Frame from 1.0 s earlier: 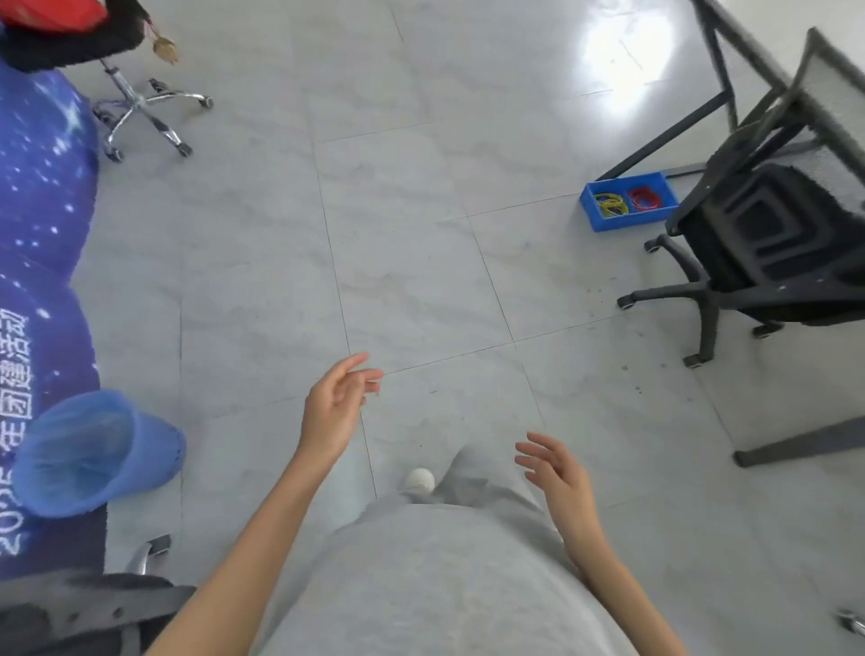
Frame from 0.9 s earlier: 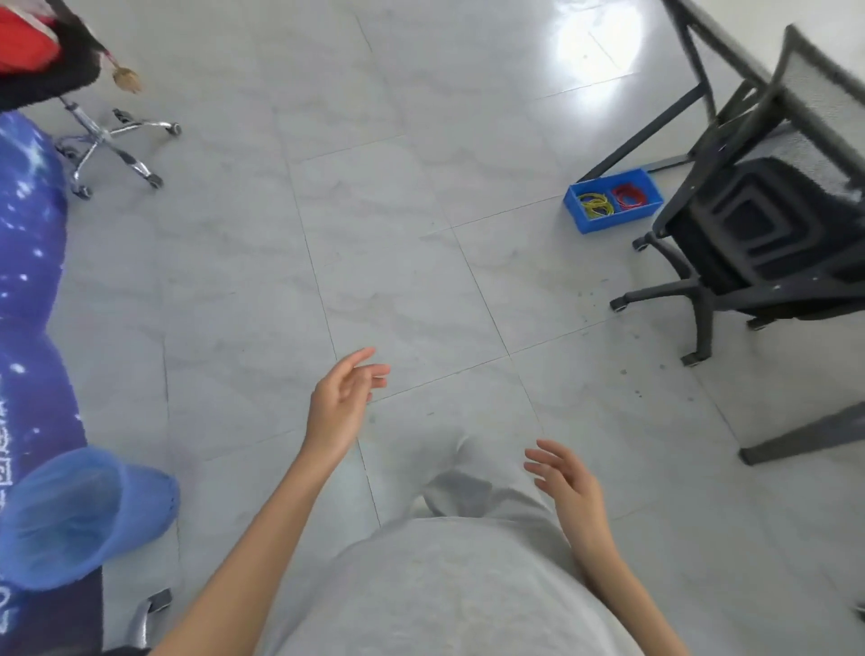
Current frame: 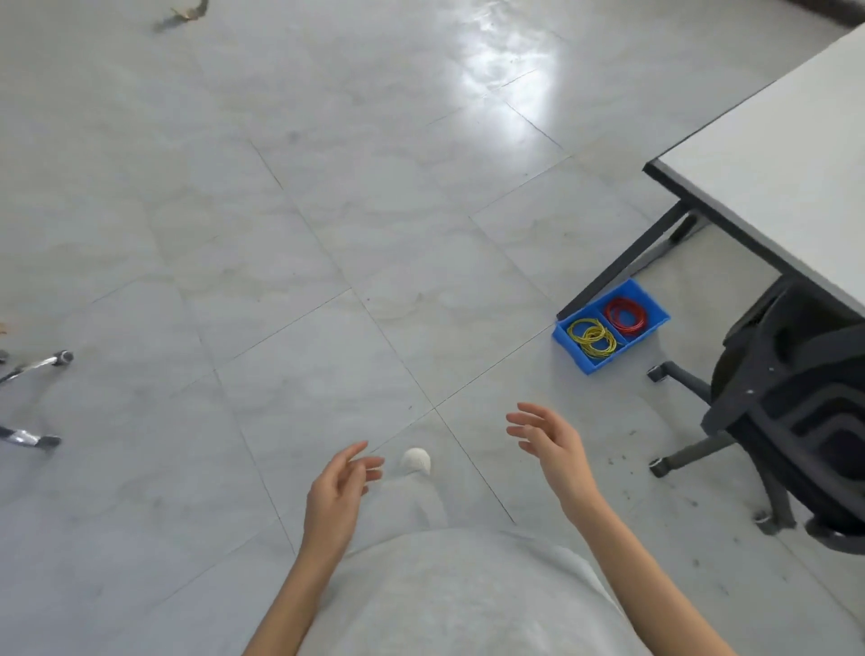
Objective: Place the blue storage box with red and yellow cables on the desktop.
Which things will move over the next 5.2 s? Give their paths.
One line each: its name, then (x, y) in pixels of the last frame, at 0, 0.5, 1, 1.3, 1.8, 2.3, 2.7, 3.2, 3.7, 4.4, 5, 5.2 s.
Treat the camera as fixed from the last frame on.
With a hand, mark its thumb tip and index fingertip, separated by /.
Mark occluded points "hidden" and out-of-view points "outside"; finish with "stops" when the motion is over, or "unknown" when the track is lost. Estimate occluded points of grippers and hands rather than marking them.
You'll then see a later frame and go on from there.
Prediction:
blue storage box with red and yellow cables: (611, 326) (611, 326) (611, 326) (611, 326) (611, 326) (607, 327) (590, 336) (559, 371) (564, 386) (546, 384) (550, 379) (582, 362)
left hand: (359, 463)/(370, 443) (446, 192)/(459, 186) (513, 159)/(529, 160) (538, 212)/(548, 220) (561, 306)/(567, 312) (556, 331)/(563, 331) (542, 341)/(545, 342) (515, 375)/(518, 382) (558, 332)/(572, 324) (550, 325)/(549, 323) (581, 287)/(578, 285) (611, 246)/(610, 245)
right hand: (527, 431)/(513, 408) (549, 286)/(547, 268) (585, 206)/(591, 194) (548, 280)/(555, 276) (548, 354)/(551, 352) (545, 365)/(549, 361) (540, 372)/(542, 373) (533, 395)/(529, 396) (567, 426)/(557, 426) (550, 427)/(538, 427) (533, 443)/(514, 434) (574, 437)/(549, 430)

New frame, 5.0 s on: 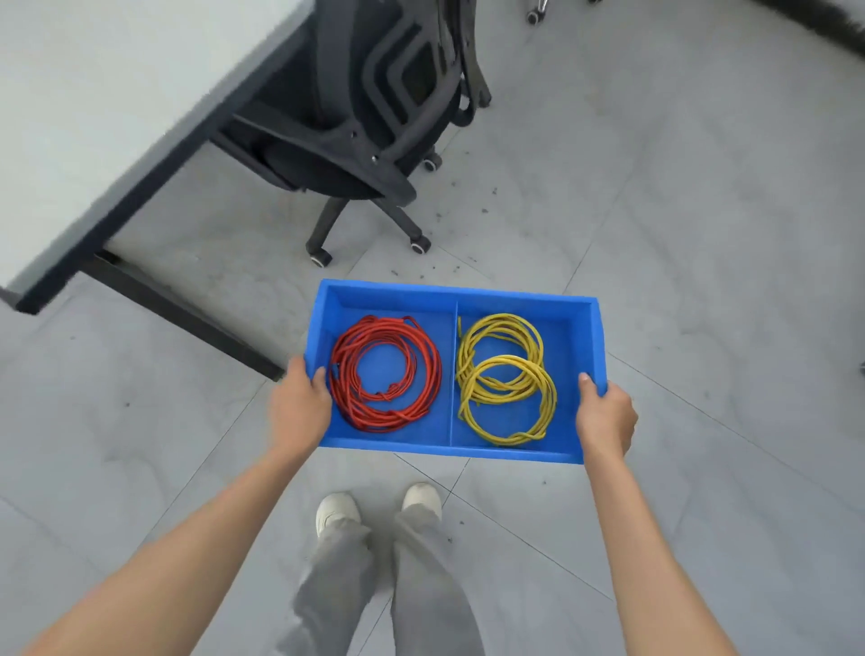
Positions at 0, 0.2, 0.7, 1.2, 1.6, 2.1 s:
blue storage box with red and yellow cables: (454, 372) (467, 338) (262, 87) outside outside outside
left hand: (316, 368)/(308, 372) (280, 339)/(267, 340) outside outside outside outside
right hand: (587, 373)/(583, 400) (667, 325)/(660, 360) outside outside outside outside

